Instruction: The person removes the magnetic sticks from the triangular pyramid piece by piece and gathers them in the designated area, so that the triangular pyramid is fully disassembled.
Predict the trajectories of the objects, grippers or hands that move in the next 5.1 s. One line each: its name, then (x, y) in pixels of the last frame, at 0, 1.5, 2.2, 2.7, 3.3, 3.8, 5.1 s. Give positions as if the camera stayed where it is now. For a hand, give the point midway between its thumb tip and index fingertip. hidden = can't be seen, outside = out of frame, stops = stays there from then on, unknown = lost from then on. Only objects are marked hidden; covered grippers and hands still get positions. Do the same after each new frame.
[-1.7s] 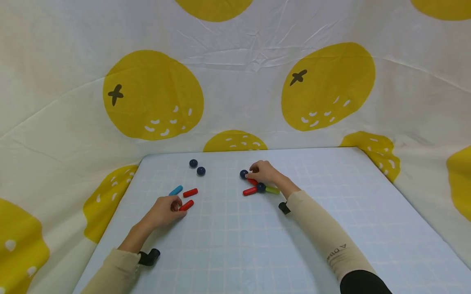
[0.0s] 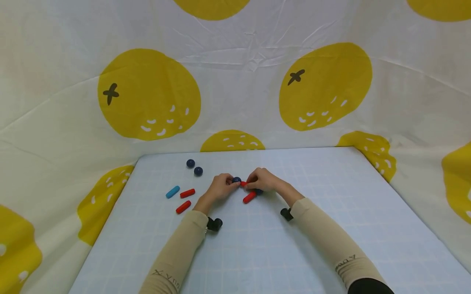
dark blue magnetic ball: (236, 181) (200, 174) (180, 172) stops
left hand: (236, 183) (199, 177) (176, 174) (175, 175) (179, 172) (218, 184) (246, 192)
right hand: (245, 188) (245, 190) (246, 190) (246, 189) (257, 188) stops

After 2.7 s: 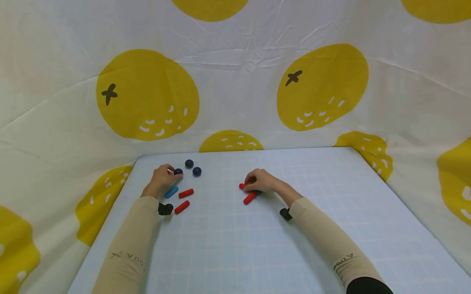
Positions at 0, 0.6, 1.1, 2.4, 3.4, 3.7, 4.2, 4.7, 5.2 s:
red magnetic stick: (244, 186) (246, 187) (246, 187) (246, 188) (222, 192) (212, 196) (206, 197) stops
left hand: (174, 175) (177, 172) (216, 184) (244, 192) (221, 197) (210, 203) (203, 204) (229, 200) (246, 197)
right hand: (244, 189) (255, 187) (256, 190) stops

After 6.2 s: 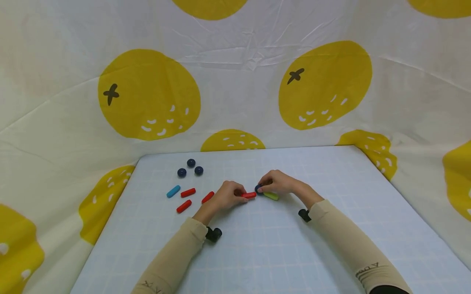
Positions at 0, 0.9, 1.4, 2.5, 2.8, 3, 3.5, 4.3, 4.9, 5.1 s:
red magnetic stick: (249, 195) (220, 209) (209, 211) hidden hidden (203, 212) stops
lime green magnetic stick: (271, 196) (271, 195) (271, 196) (255, 199) (253, 195) (252, 195) (253, 194) (234, 205) (232, 209) (232, 209)
dark blue magnetic ball: (259, 189) (259, 189) (259, 190) (260, 188) (260, 187) (261, 187) (260, 187) (260, 187) (250, 180) (239, 173)
left hand: (247, 200) (217, 216) (207, 217) (227, 207) (246, 203) (250, 200) (252, 199) (233, 212) (231, 216) (231, 217)
right hand: (258, 190) (258, 190) (259, 191) (259, 191) (259, 192) (259, 192) (258, 192) (258, 191) (248, 184) (237, 176)

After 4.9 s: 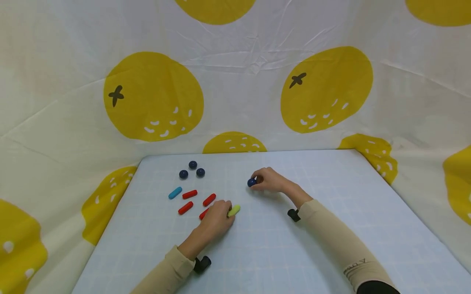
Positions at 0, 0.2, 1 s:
dark blue magnetic ball: (252, 182) (241, 175) (225, 167)
right hand: (250, 186) (239, 178) (224, 169)

